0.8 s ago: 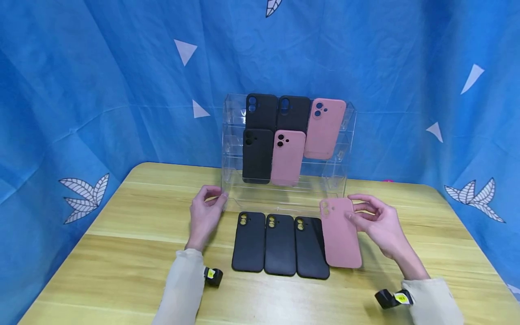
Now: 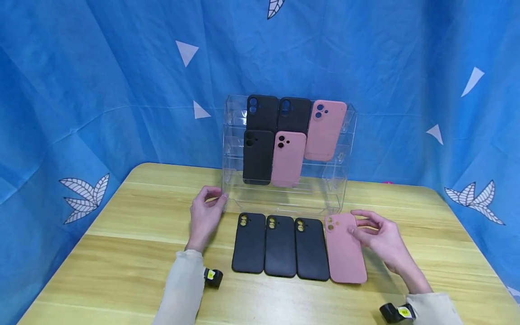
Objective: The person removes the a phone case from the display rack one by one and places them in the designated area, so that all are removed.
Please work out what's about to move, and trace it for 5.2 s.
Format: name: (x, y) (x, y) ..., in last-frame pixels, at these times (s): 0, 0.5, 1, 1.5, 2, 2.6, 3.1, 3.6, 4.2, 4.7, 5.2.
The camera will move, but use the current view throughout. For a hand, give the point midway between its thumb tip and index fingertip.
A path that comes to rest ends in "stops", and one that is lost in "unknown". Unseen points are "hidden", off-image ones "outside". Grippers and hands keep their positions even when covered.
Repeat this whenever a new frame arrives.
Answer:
right hand: (350, 219) (347, 223) (345, 227) (343, 230) (346, 222) (346, 210) (340, 200) (330, 186) (320, 169) (315, 158) (308, 152)

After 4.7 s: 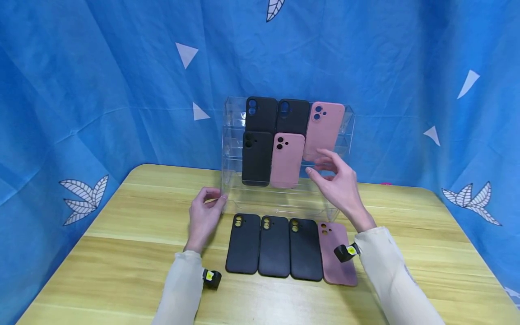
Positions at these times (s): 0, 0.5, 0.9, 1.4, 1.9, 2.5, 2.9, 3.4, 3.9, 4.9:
pink phone case: (287, 161) (287, 161) (287, 161) (287, 161) (287, 162) (289, 157) (289, 156) (292, 169) (297, 185) (306, 210)
right hand: (314, 159) (307, 153) (302, 149) (300, 146) (301, 147) (303, 142) (305, 140) (307, 148) (311, 162) (317, 186)

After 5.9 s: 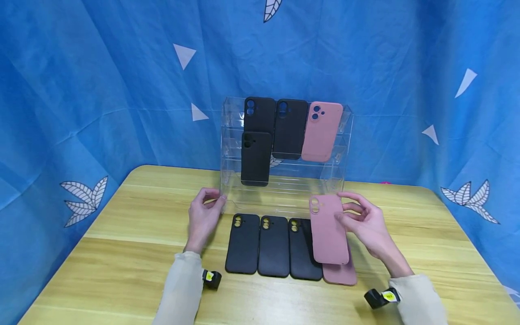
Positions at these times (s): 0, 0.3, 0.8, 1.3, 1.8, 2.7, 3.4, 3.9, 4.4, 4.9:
pink phone case: (329, 229) (337, 235) (352, 241) (367, 247) (371, 251) (370, 254) (369, 255) stops
right hand: (336, 203) (343, 208) (359, 214) (373, 218) (374, 222) (370, 229) (369, 227) (366, 216) (357, 209) (340, 194)

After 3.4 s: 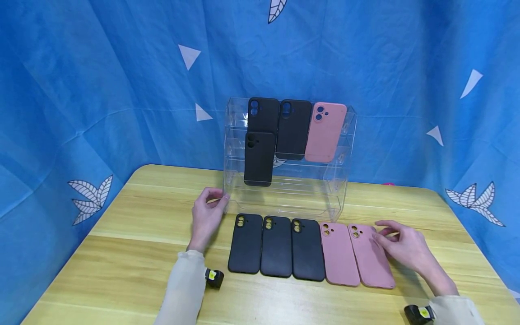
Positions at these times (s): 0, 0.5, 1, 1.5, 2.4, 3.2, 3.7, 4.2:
right hand: (372, 229) (369, 217) (360, 210) (343, 195) (320, 176) (303, 166) (295, 160) (286, 156)

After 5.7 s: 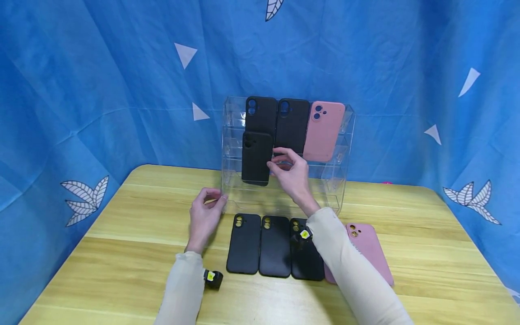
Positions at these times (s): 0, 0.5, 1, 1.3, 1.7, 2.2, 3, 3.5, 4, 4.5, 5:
black phone case: (257, 159) (260, 154) (262, 155) (263, 163) (269, 171) (275, 177) (288, 186) (298, 192) (309, 196) (328, 204) (353, 211)
right hand: (271, 156) (275, 153) (278, 153) (281, 161) (285, 166) (291, 169) (305, 178) (314, 183) (326, 187) (344, 194) (368, 202)

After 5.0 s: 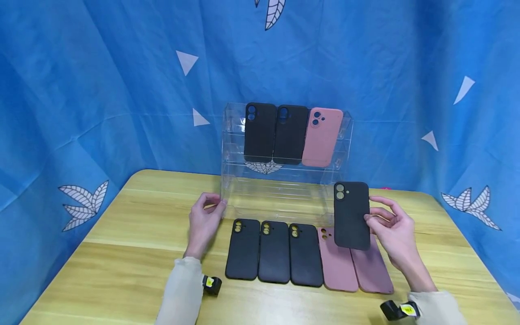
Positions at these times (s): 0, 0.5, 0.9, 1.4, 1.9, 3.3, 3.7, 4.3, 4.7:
black phone case: (352, 216) (369, 223) (382, 229) (395, 238) (403, 250) (403, 264) (402, 265) (398, 268) (398, 268)
right hand: (367, 207) (384, 212) (395, 216) (406, 224) (412, 235) (407, 249) (405, 243) (380, 218) (365, 202)

